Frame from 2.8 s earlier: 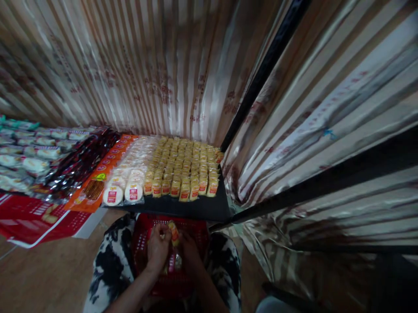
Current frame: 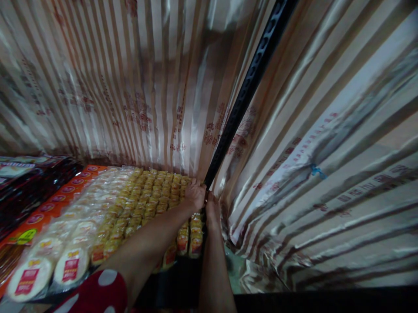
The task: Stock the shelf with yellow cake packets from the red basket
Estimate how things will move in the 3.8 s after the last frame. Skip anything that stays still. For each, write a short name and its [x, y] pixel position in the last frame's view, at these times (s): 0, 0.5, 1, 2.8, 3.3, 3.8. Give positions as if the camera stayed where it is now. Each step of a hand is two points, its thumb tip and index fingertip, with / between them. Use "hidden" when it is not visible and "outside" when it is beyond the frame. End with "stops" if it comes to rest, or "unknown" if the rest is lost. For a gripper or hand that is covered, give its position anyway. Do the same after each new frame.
left hand: [204, 193]/[203, 192] [206, 194]/[204, 193] [208, 206]/[211, 205] outside outside outside
right hand: [211, 193]/[204, 193] [209, 197]/[205, 195] [219, 206]/[216, 201] outside unknown

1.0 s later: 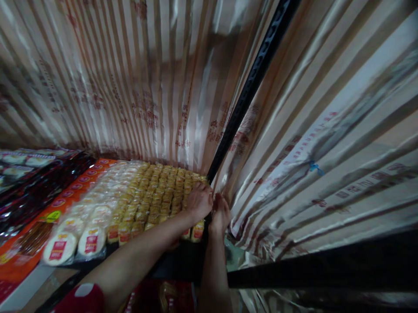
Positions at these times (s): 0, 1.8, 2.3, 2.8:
yellow cake packet: hidden hidden outside [146, 310]
left hand: [210, 196]/[213, 195] [124, 310]/[128, 309] outside/[135, 303] outside/[145, 305]
right hand: [220, 197]/[218, 193] [123, 300]/[119, 312] unknown

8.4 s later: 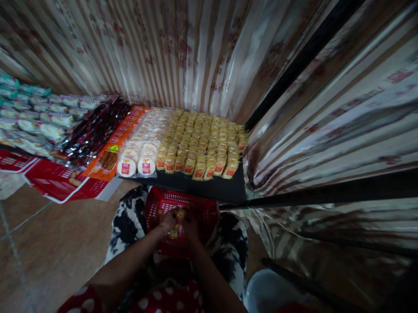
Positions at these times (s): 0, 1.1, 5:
yellow cake packet: [180, 214] [241, 154] [243, 148]
left hand: [178, 219]/[181, 216] [241, 160]/[245, 151] unknown
right hand: [180, 216]/[181, 211] [247, 164]/[249, 153] [165, 219]/[164, 217]

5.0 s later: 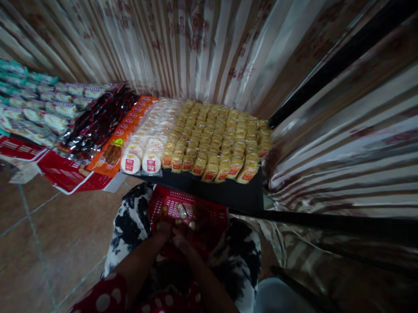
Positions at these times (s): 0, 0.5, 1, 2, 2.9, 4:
yellow cake packet: hidden [178, 232] [189, 218] [247, 184] [275, 154] hidden

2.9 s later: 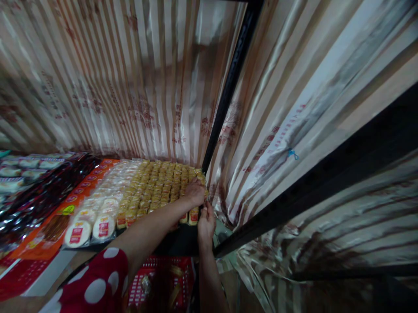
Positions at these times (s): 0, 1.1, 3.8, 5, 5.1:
yellow cake packet: hidden hidden [138, 289] [205, 197] [208, 196]
left hand: [205, 196]/[204, 193] [201, 194]/[203, 190] [141, 276]/[134, 292] [203, 197]/[208, 188] [205, 196]/[211, 188]
right hand: [205, 208]/[206, 200] [203, 205]/[201, 199] [147, 284]/[149, 278] [202, 228]/[208, 212] [204, 226]/[210, 212]

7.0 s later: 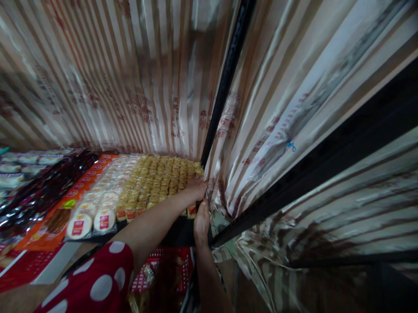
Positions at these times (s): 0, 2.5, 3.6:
yellow cake packet: hidden [144, 278] [183, 226]
left hand: [204, 196]/[207, 186] [140, 277]/[143, 284] [180, 225]/[183, 214]
right hand: [205, 202]/[204, 198] [152, 272]/[147, 272] [187, 239]/[189, 227]

